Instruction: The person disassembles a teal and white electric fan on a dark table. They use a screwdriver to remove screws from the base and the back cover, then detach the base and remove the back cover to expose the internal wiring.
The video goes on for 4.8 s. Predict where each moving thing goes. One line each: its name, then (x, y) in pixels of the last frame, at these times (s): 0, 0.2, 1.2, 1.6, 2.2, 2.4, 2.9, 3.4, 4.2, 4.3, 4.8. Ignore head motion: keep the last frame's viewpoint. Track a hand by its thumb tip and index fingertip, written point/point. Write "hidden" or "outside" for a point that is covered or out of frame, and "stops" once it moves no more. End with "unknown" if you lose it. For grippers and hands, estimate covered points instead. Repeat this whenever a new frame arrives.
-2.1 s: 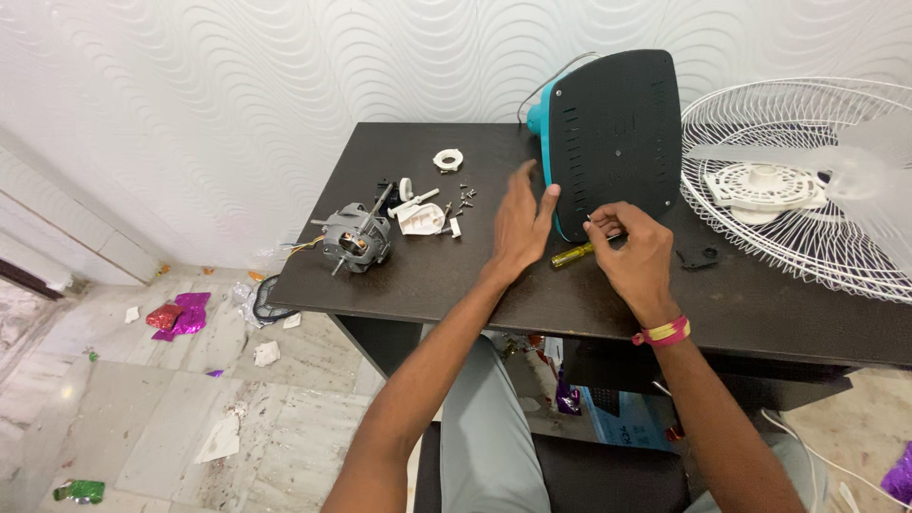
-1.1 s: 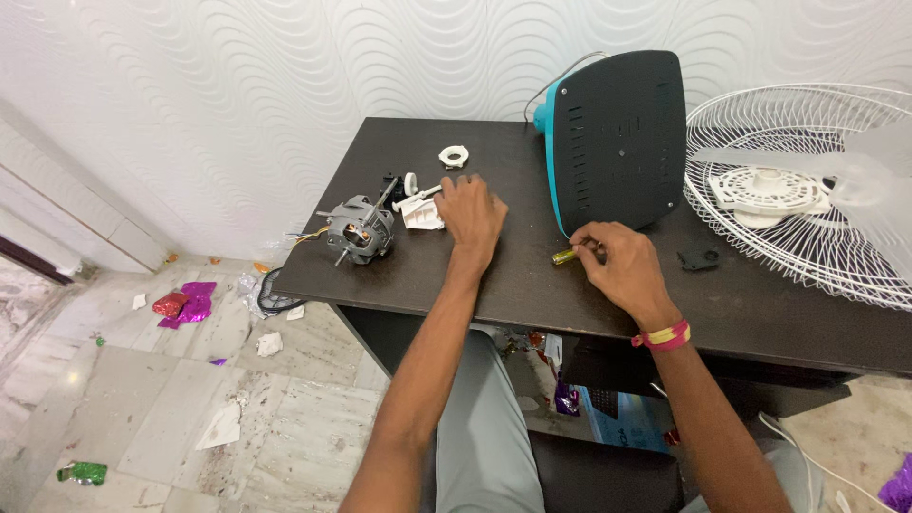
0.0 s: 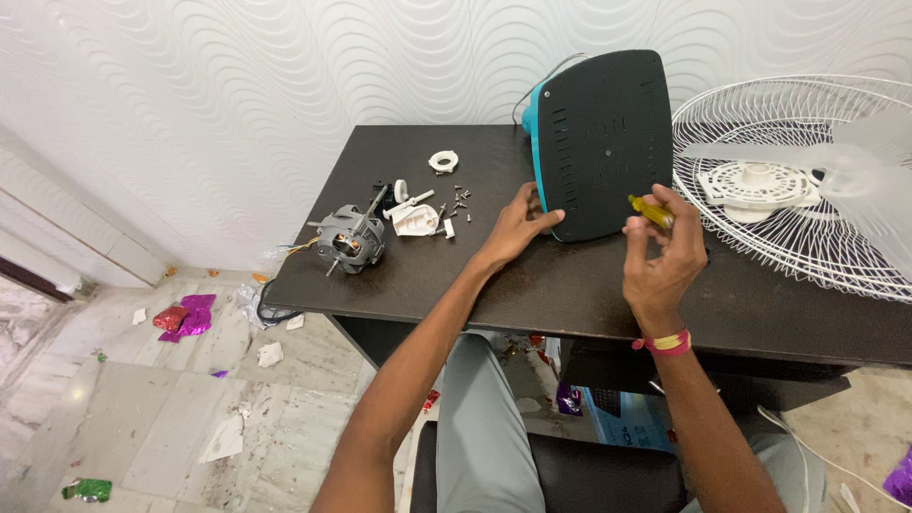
yellow-handled screwdriver: (648, 211) (655, 215) (665, 247) (663, 246) (659, 245) (659, 245) (660, 245) (661, 242) (652, 244) (649, 244) (652, 237)
black fan base cover: (607, 145) (597, 141) (564, 152) (571, 154) stops
teal fan base housing: (536, 140) (529, 137) (496, 148) (502, 149) (504, 150) stops
small silver screw: (657, 202) (657, 202) (657, 202) (657, 202) (618, 225) stops
left hand: (559, 213)/(545, 184) (525, 180)/(523, 180) (549, 218)/(522, 203) (556, 223)/(533, 207) (554, 228)/(537, 197) (554, 227)/(539, 199) (555, 228)/(542, 202) (556, 228)/(540, 201) (557, 232)/(543, 207) stops
right hand: (638, 212)/(653, 192) (648, 209)/(659, 197) (660, 240)/(674, 238) (659, 243)/(673, 242) (652, 242)/(665, 244) (653, 243)/(664, 244) (652, 241)/(663, 239) (657, 234)/(676, 241) (639, 239)/(656, 249) (639, 245)/(651, 250) (663, 229)/(678, 241)

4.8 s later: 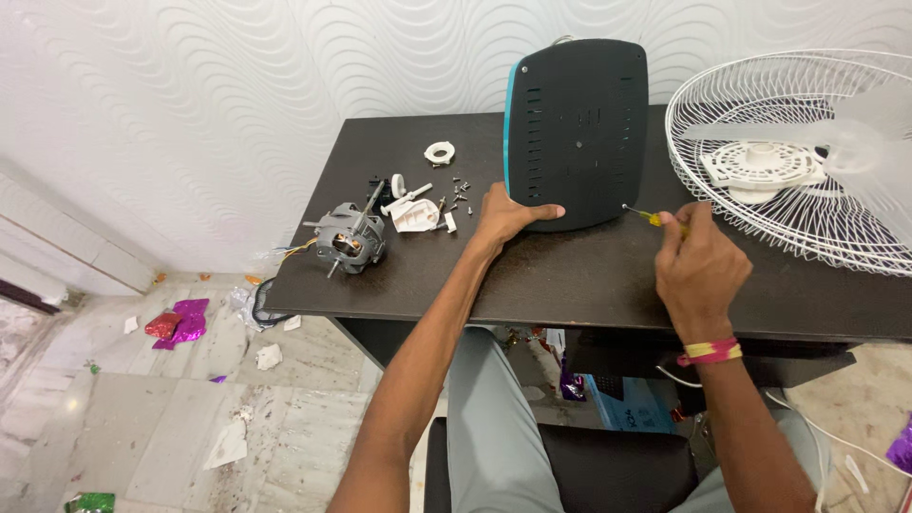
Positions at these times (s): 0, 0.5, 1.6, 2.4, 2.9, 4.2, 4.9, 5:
yellow-handled screwdriver: (657, 219) (653, 219) (662, 222) (664, 223) (663, 223) (693, 224) (643, 206) (638, 209)
right hand: (667, 212)/(683, 222) (664, 228)/(661, 227) (648, 229)/(675, 216) (670, 215)/(688, 211) (647, 229)/(674, 212) (682, 216)/(672, 215) (631, 213)/(633, 203) (633, 216)/(628, 206)

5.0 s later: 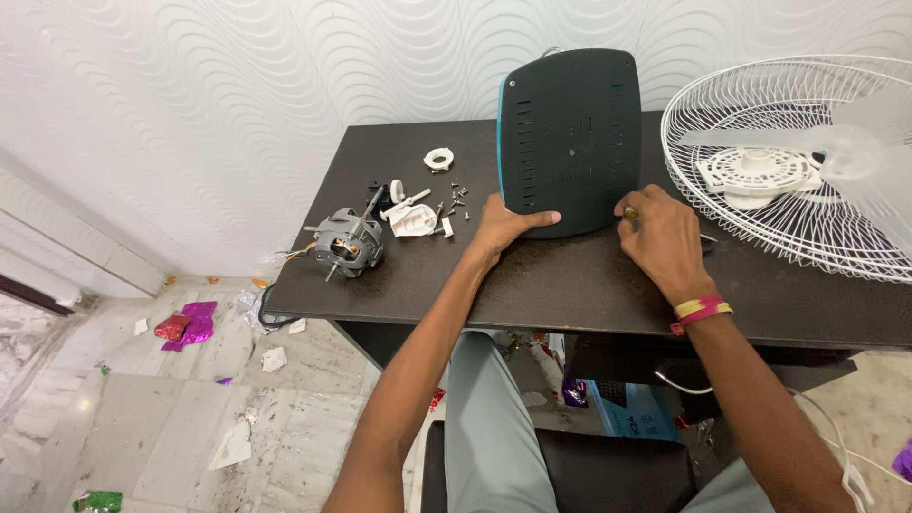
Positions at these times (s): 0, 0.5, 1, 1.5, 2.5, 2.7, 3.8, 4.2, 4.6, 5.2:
yellow-handled screwdriver: (633, 214) (646, 217) (635, 228) (642, 232) (624, 243) (623, 243) (633, 239) (641, 234) (653, 225) (668, 211)
black fan base cover: (570, 144) (570, 144) (571, 142) (562, 146) (562, 146) (562, 146) (559, 145) (569, 147) (564, 161) (600, 162)
teal fan base housing: (500, 140) (500, 139) (502, 137) (490, 145) (490, 145) (490, 145) (485, 145) (531, 123) (588, 96) (592, 97)
small silver screw: (618, 215) (616, 212) (610, 215) (590, 220) hidden hidden hidden hidden hidden hidden
left hand: (557, 225)/(540, 202) (557, 224)/(539, 202) (560, 218)/(528, 183) (579, 225)/(578, 209) (458, 212)/(451, 216) (456, 230)/(448, 229) (525, 191)/(511, 182) (539, 200)/(546, 208) (512, 180)/(449, 165) (520, 198)/(514, 191)
right hand: (627, 221)/(623, 211) (617, 213)/(639, 218) (612, 217)/(615, 211) (596, 227)/(598, 214) (595, 240)/(597, 232) (595, 240)/(597, 232) (607, 235)/(621, 222) (603, 223)/(668, 168) (619, 213)/(681, 162) (647, 209)/(699, 147)

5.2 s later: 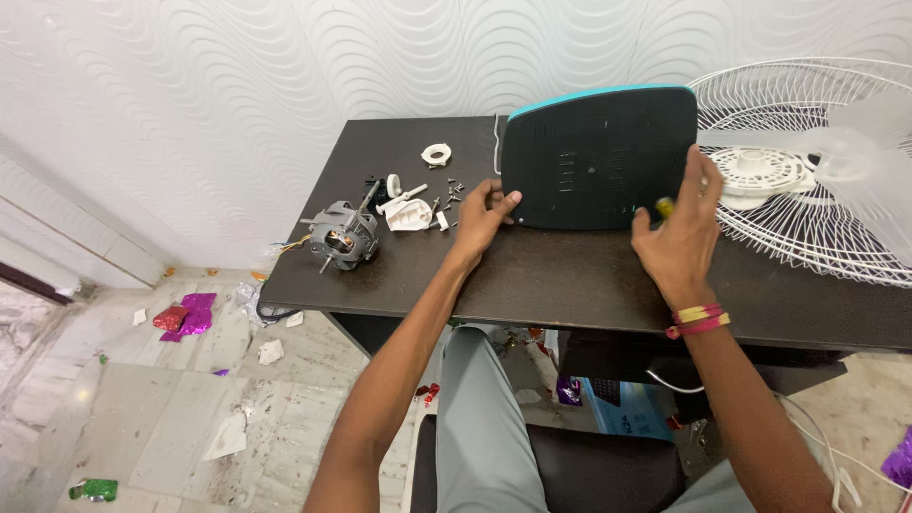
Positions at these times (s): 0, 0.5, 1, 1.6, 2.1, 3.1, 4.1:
yellow-handled screwdriver: (664, 209) hidden hidden (614, 228) (587, 232) (570, 229) (570, 230)
black fan base cover: (598, 160) (603, 163) (592, 155) (597, 140) stops
teal fan base housing: (591, 94) (597, 96) (579, 93) (543, 103) stops
small silver screw: (520, 221) (520, 221) (520, 221) (520, 221) (520, 221) (538, 215) (536, 216)
left hand: (519, 194)/(513, 187) (528, 202)/(510, 179) (535, 200)/(511, 200) (534, 203)/(524, 177) (539, 212)/(524, 177) stops
right hand: (643, 207)/(696, 146) (647, 227)/(643, 213) (666, 216)/(676, 224) (618, 233)/(620, 217) (585, 236)/(588, 225) (578, 228)/(580, 227) (574, 229)/(585, 233)

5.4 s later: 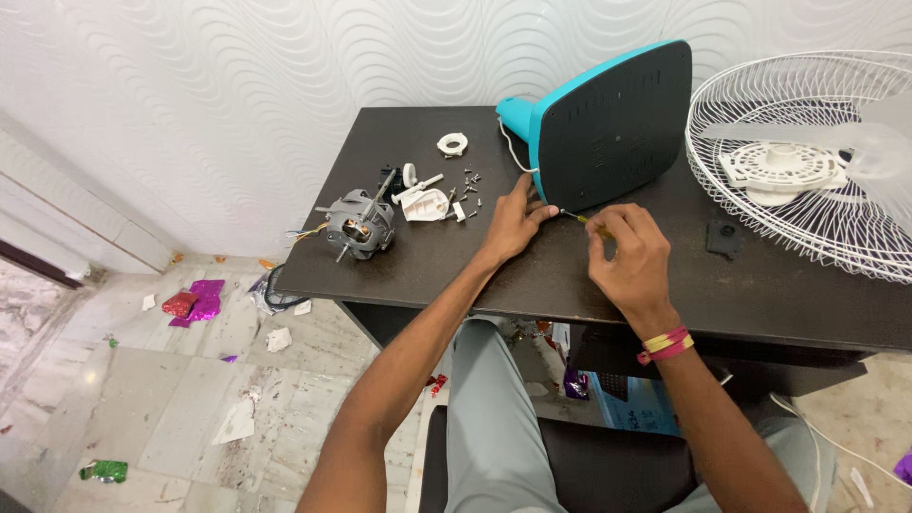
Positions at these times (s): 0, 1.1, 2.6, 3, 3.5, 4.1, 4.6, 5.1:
yellow-handled screwdriver: (590, 224) (593, 227) (594, 225) (596, 227) (596, 231) (597, 231) (613, 225) (616, 227)
left hand: (556, 207)/(541, 175) (556, 208)/(541, 173) (556, 208)/(543, 176) (556, 206)/(543, 173) (551, 213)/(522, 182) (552, 212)/(564, 203) (545, 227)/(556, 202) (559, 216)/(549, 212)
right hand: (594, 230)/(594, 225) (598, 222)/(606, 217) (601, 219)/(611, 214) (599, 233)/(601, 223) (603, 240)/(592, 234) (601, 238)/(594, 231) (613, 230)/(611, 225) (613, 232)/(612, 223)

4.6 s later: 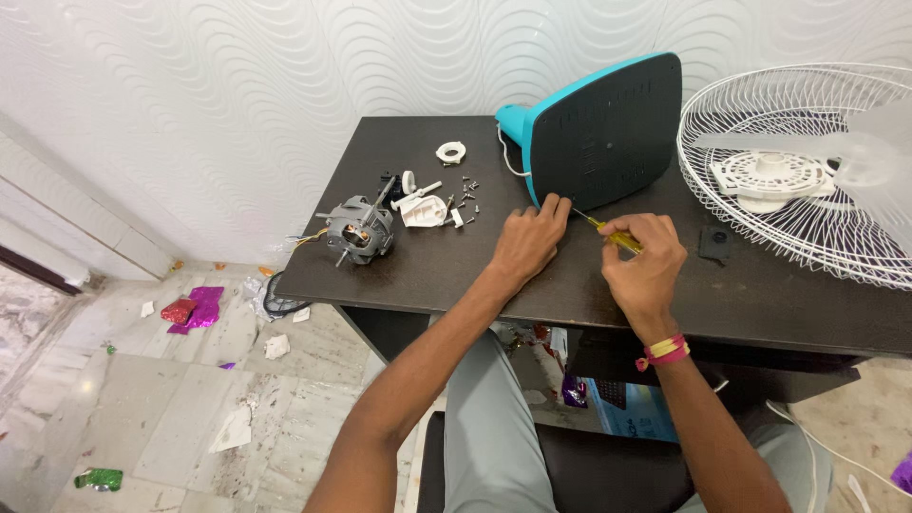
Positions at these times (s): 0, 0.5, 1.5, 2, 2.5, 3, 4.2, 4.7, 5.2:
yellow-handled screwdriver: (610, 231) (613, 233) (593, 245) (576, 245) (581, 252) stops
black fan base cover: (607, 137) (607, 137) (607, 137) (607, 136) (600, 141) (592, 149) (605, 171) (594, 202) (552, 168)
teal fan base housing: (550, 100) (550, 100) (550, 100) (550, 99) (547, 98) (583, 83) (593, 129) stops
left hand: (543, 232)/(554, 207) (557, 221)/(547, 218) (494, 217)/(487, 216) (534, 196)/(520, 177) (530, 185)/(527, 172) (508, 176)/(497, 163) (519, 180)/(508, 165) (515, 199)/(509, 197) (462, 201)/(462, 197)
right hand: (610, 236)/(608, 230) (610, 237)/(609, 228) (590, 254)/(596, 241) (578, 252)/(586, 243) (606, 211)/(615, 193) (622, 138)/(688, 85) (645, 170)/(686, 140) (654, 202)/(668, 189) (666, 190)/(663, 186)

